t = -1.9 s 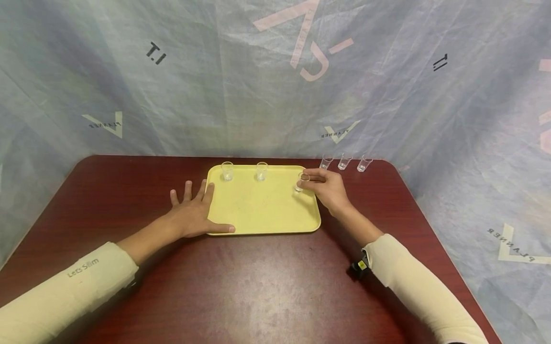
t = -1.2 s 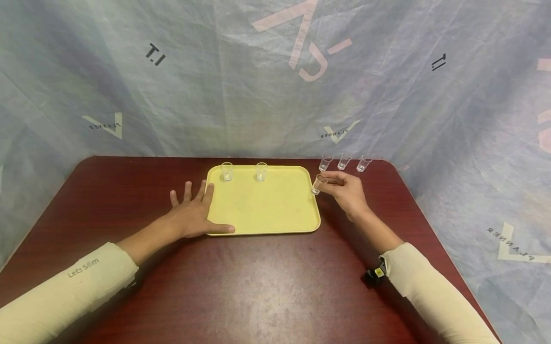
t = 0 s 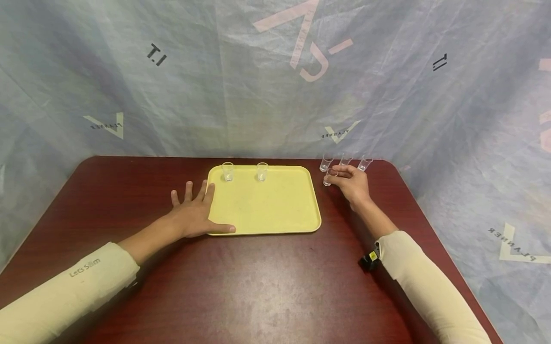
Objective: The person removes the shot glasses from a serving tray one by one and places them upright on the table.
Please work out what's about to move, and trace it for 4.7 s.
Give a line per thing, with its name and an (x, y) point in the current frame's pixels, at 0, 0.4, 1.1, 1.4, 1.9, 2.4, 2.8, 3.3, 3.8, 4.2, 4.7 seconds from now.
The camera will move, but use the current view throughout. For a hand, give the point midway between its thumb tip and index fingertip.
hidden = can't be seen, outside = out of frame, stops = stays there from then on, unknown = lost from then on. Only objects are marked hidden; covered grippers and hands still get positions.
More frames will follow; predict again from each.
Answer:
right hand: (330, 173) (330, 174) (336, 183) (329, 187) (316, 184) (302, 183) (292, 183) (283, 178) (272, 174) (266, 171) (259, 172)

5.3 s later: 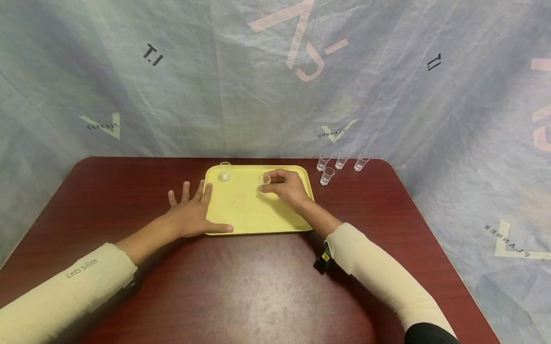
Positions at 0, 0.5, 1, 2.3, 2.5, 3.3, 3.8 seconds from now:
clear shot glass: (263, 183) (278, 192) (291, 194) (327, 189) (332, 188) (346, 179) (344, 174)
right hand: (262, 183) (276, 191) (289, 192) (327, 185) (332, 184) (345, 175) (345, 170)

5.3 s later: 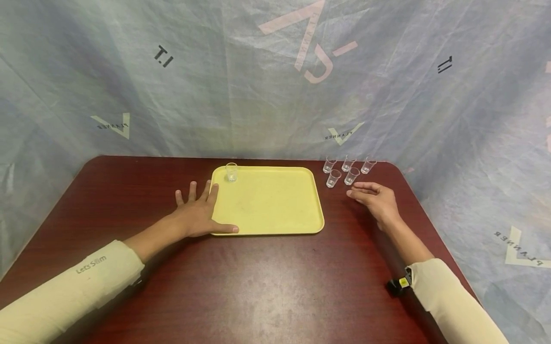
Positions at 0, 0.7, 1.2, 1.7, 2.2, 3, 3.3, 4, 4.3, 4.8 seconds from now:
clear shot glass: (232, 172) (232, 172) (232, 172) (232, 172) (232, 172) (232, 172) (232, 172) (230, 171) (232, 172) (239, 180)
right hand: (352, 187) (325, 186) (303, 186) (281, 186) (263, 183) (245, 178) (237, 175) (229, 171) (231, 172) (239, 180)

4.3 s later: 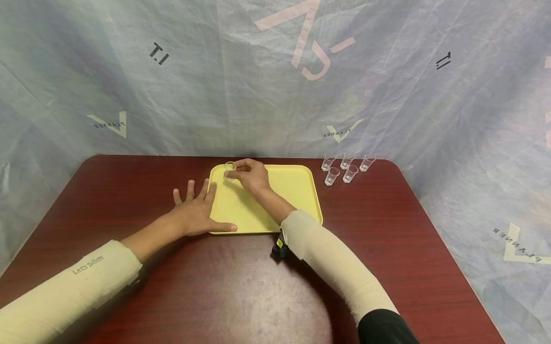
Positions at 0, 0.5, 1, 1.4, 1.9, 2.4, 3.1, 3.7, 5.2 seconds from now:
clear shot glass: (230, 171) (237, 178) (249, 187) (259, 194) (271, 199) (288, 200) (318, 189) (334, 187) (363, 182)
right hand: (229, 171) (237, 179) (249, 188) (258, 194) (271, 200) (289, 199) (318, 188) (337, 184) (366, 178)

